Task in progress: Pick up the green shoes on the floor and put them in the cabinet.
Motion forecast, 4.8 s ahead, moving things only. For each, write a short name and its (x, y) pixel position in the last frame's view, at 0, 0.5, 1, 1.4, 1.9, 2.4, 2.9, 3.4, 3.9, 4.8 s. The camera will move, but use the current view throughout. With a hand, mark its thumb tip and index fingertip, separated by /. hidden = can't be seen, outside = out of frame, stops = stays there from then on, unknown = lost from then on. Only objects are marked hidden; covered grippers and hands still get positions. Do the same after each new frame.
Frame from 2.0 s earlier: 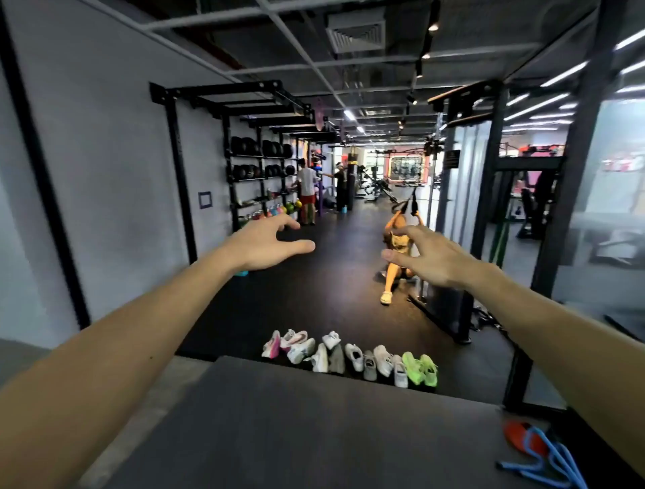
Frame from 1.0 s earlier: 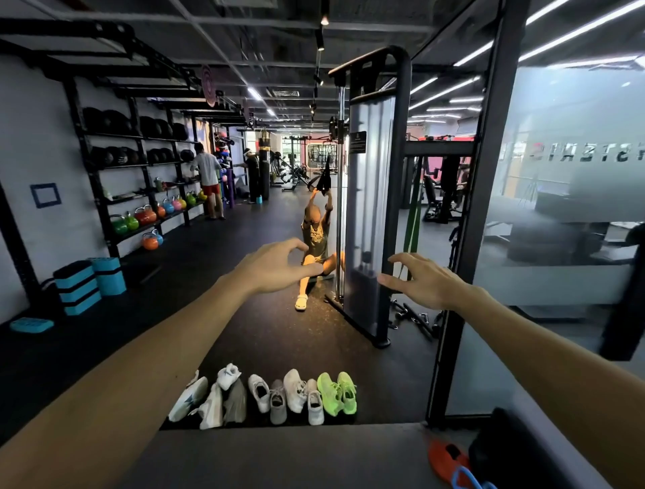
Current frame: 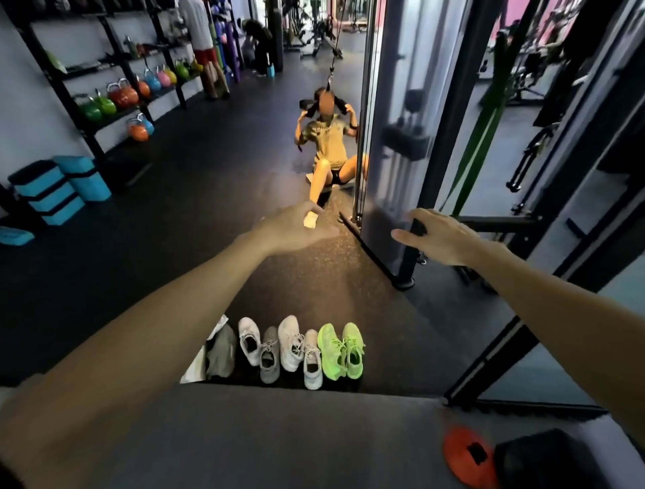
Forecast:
neon green sneaker: (331, 351) (331, 351) (331, 351) (331, 346) (330, 346) (335, 284) (349, 190) (402, 151) outside hidden
neon green sneaker: (353, 350) (353, 350) (353, 350) (353, 347) (354, 347) (360, 285) (388, 194) (471, 156) outside hidden
left hand: (339, 227)/(325, 210) (339, 257)/(330, 252) (349, 335)/(344, 329) (347, 372)/(341, 363) (336, 368)/(333, 357) (336, 312)/(335, 302) (350, 227)/(345, 213) (401, 225)/(394, 196) outside unknown
right hand: (390, 229)/(402, 213) (360, 255)/(368, 248) (355, 329)/(359, 323) (350, 366)/(354, 361) (351, 364)/(357, 362) (356, 306)/(363, 305) (383, 223)/(393, 222) (456, 222)/(477, 219) outside unknown

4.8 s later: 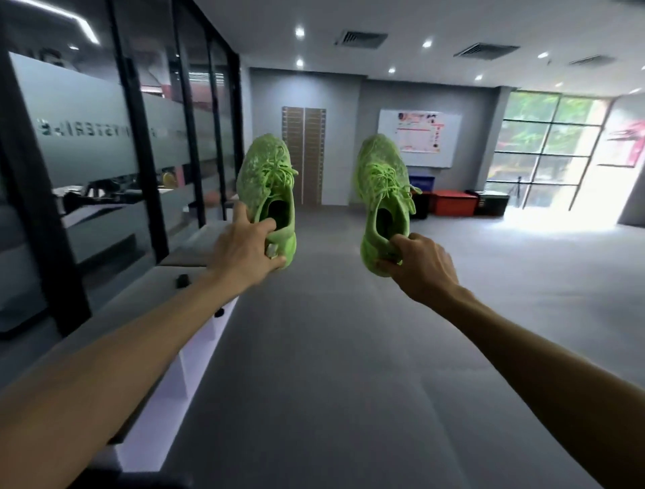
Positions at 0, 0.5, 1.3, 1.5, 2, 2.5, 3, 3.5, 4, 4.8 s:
neon green sneaker: (269, 194) (358, 172) (287, 172) (251, 175) (193, 206) (189, 302) (207, 373) (205, 402) (168, 420) (120, 445)
neon green sneaker: (384, 200) (424, 177) (316, 168) (280, 173) (211, 196) (198, 285) (208, 353) (207, 381) (174, 402) (127, 430)
left hand: (285, 261)/(269, 236) (363, 215)/(354, 198) (291, 202)/(283, 193) (259, 206)/(251, 198) (211, 236)/(200, 228) (213, 325)/(205, 323) (225, 386)/(220, 387) (228, 411)/(220, 414) (192, 428)/(180, 431) (138, 451)/(126, 453)
right hand: (375, 259)/(393, 257) (419, 216)/(432, 216) (319, 196)/(326, 193) (285, 201)/(290, 198) (226, 223)/(226, 219) (219, 308)/(217, 304) (227, 369)/(226, 365) (228, 393)/(225, 391) (195, 411)/(193, 408) (139, 437)/(133, 435)

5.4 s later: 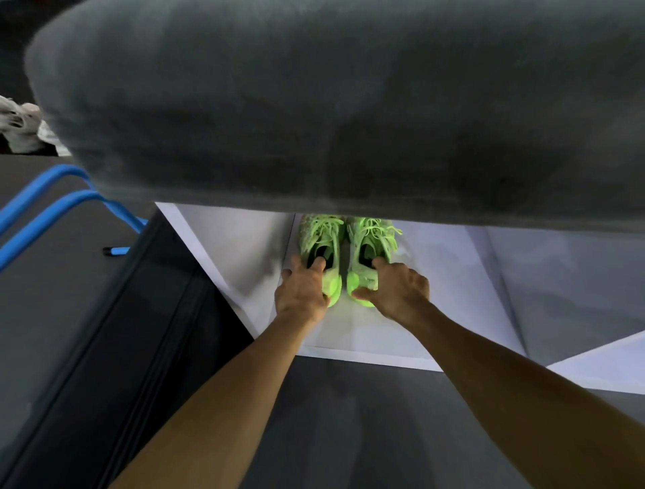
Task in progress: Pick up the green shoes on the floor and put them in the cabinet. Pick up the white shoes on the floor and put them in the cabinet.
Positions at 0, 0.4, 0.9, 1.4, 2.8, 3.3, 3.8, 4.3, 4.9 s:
neon green sneaker: (371, 250) (377, 269) (377, 269) (377, 269) (377, 269) hidden hidden hidden hidden
left hand: (328, 296)/(321, 266) (353, 291)/(337, 251) (396, 314)/(360, 237) unknown
right hand: (354, 285)/(374, 261) (364, 270)/(387, 242) (395, 294)/(419, 255) unknown

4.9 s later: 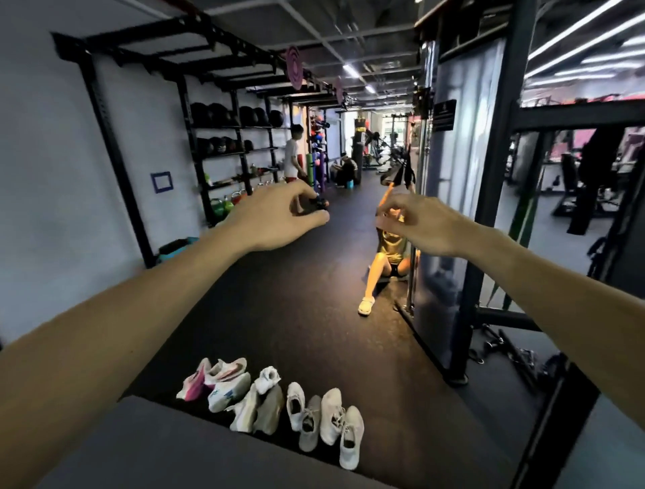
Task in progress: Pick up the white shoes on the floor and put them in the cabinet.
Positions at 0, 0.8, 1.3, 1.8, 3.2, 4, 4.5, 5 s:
white sneaker with lavender heel: (332, 415) (332, 415) (332, 415) (332, 415) (333, 367) (297, 221) (274, 182) (318, 162)
white sneaker with lavender heel: (351, 437) (351, 437) (351, 437) (351, 437) (353, 377) (323, 229) (307, 190) (351, 168)
left hand: (331, 212)/(319, 196) (324, 235)/(321, 229) (330, 310)/(329, 307) (335, 392)/(335, 388) (333, 376)/(332, 372) (300, 234)/(296, 232) (281, 202)/(275, 200) (312, 194)/(307, 191)
right hand: (375, 217)/(378, 209) (341, 236)/(346, 235) (340, 309)/(344, 306) (343, 391)/(346, 390) (360, 379)/(360, 382) (331, 231)/(331, 235) (320, 195)/(321, 200) (373, 180)/(373, 187)

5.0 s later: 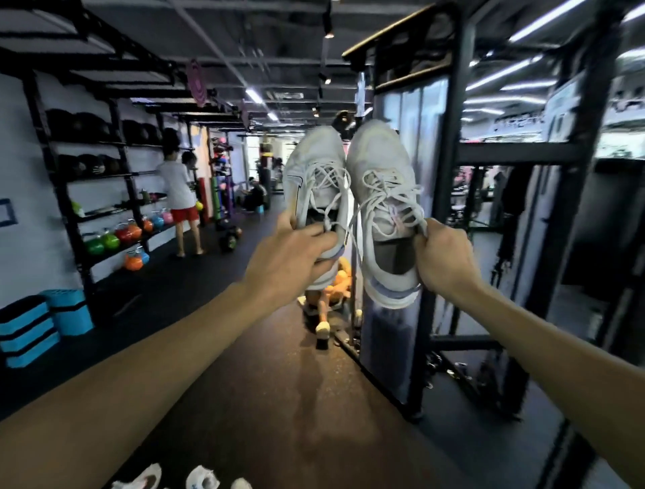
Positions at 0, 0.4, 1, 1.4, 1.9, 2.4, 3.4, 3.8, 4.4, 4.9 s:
white sneaker with lavender heel: (319, 202) outside hidden hidden hidden hidden hidden hidden hidden hidden
white sneaker with lavender heel: (385, 213) outside hidden hidden hidden hidden hidden hidden hidden hidden
left hand: (348, 262)/(335, 255) outside unknown
right hand: (429, 233)/(432, 243) outside unknown

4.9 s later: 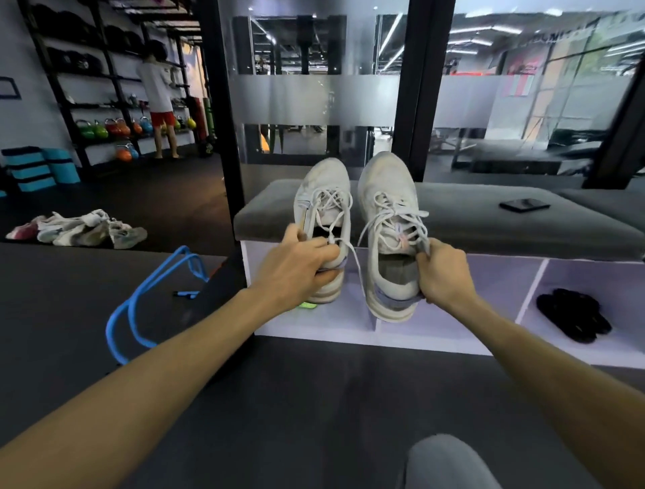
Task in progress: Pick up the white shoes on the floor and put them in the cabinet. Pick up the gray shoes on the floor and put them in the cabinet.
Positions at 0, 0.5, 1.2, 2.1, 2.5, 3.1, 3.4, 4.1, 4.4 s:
white sneaker with lavender heel: (324, 224) (331, 287) (332, 301) (332, 306) (333, 302) (335, 283) (336, 283) (344, 250) (344, 250)
white sneaker with lavender heel: (390, 236) (382, 303) (359, 313) (354, 311) (353, 305) (353, 286) (353, 285) (364, 250) (364, 250)
left hand: (344, 269)/(322, 268) (347, 322)/(329, 323) (340, 321)/(334, 320) (339, 321)/(334, 317) (335, 318)/(333, 310) (335, 295)/(337, 286) (341, 297)/(337, 288) (366, 218)/(357, 204) outside
right hand: (423, 249)/(421, 261) (408, 313)/(404, 326) (376, 322)/(373, 324) (365, 309)/(366, 312) (348, 322)/(350, 311) (351, 299)/(351, 287) (347, 297)/(351, 286) (365, 218)/(370, 201) outside

